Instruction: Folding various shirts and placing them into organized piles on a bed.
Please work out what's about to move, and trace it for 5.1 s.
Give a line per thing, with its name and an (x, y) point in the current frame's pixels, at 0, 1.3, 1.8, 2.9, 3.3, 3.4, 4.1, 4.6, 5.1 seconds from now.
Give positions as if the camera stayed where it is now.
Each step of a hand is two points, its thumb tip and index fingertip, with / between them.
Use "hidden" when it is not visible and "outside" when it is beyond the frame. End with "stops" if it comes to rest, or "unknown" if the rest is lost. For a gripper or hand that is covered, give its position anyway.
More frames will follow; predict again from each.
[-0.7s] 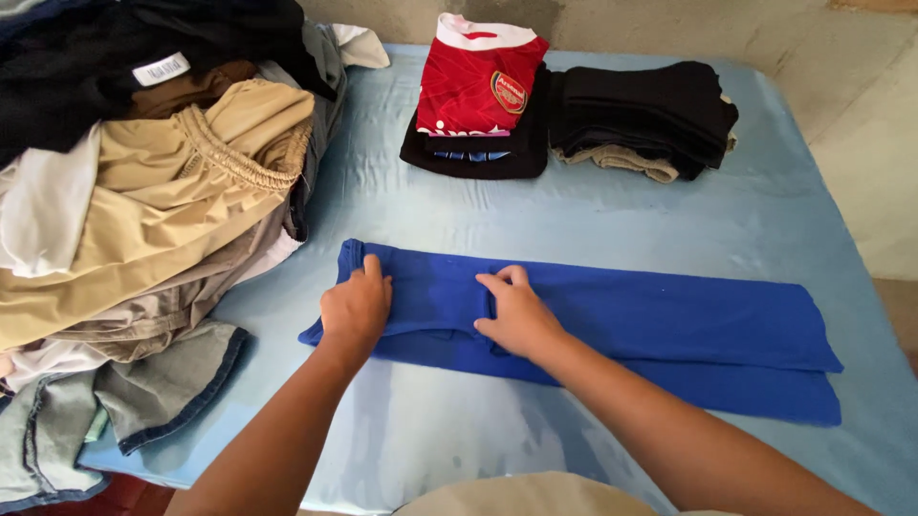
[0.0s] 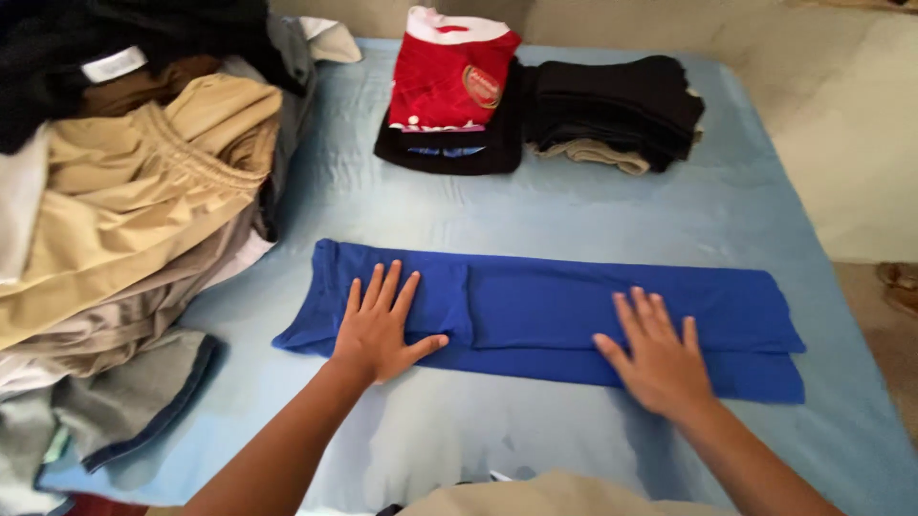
blue France T-shirt: (545, 318) (548, 321) (542, 317) (497, 312) (495, 312) (498, 312) (476, 304) (535, 310) (467, 299)
left hand: (445, 337)/(416, 267) (470, 291)/(429, 249) (434, 304)/(398, 267) (506, 295)/(482, 281) (501, 279)/(485, 289) (495, 294)/(476, 287) (569, 335)/(544, 282) (487, 253)/(511, 265) (429, 263)/(418, 266)
right hand: (597, 335)/(620, 287) (603, 301)/(626, 264) (761, 322)/(786, 329) (639, 308)/(646, 292) (610, 303)/(626, 305) (610, 306)/(621, 314) (623, 306)/(625, 313) (621, 231)/(616, 231) (552, 275)/(550, 278)

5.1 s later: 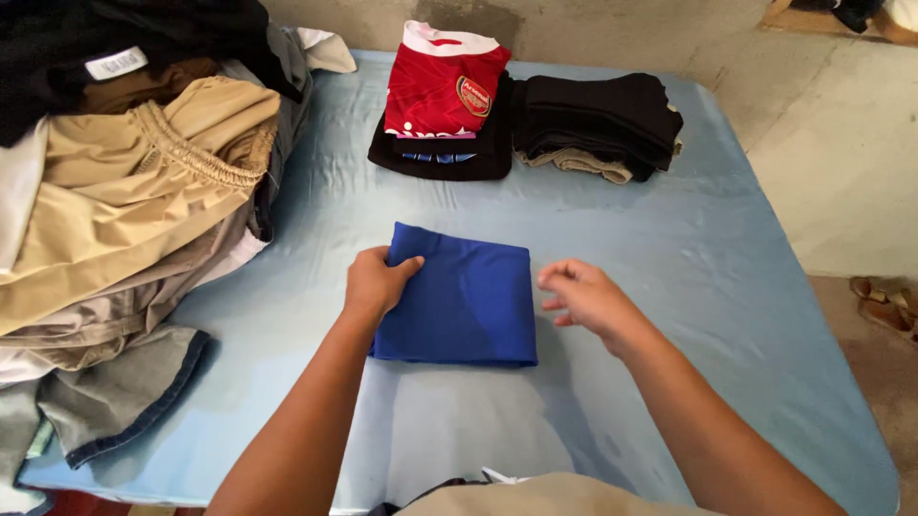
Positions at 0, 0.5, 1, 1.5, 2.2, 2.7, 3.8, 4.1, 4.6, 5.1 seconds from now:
blue France T-shirt: (459, 301) (463, 302) (518, 227) (518, 306) (514, 323) (517, 320) (516, 317) (523, 322) (522, 315) (522, 310)
left hand: (424, 264)/(413, 268) (424, 281)/(388, 265) (441, 174)/(488, 203) (468, 301)/(463, 305) (489, 260)/(465, 251) (497, 241)/(480, 230) (489, 268)/(467, 247) (515, 283)/(510, 247) (554, 334)/(536, 274) (522, 320)/(511, 276)
right hand: (540, 277)/(539, 281) (512, 290)/(507, 294) (530, 223)/(524, 214) (522, 395)/(522, 364) (569, 284)/(566, 280) (568, 263)/(580, 250) (568, 283)/(589, 267) (570, 263)/(575, 241) (560, 244)/(560, 242) (515, 332)/(544, 292)

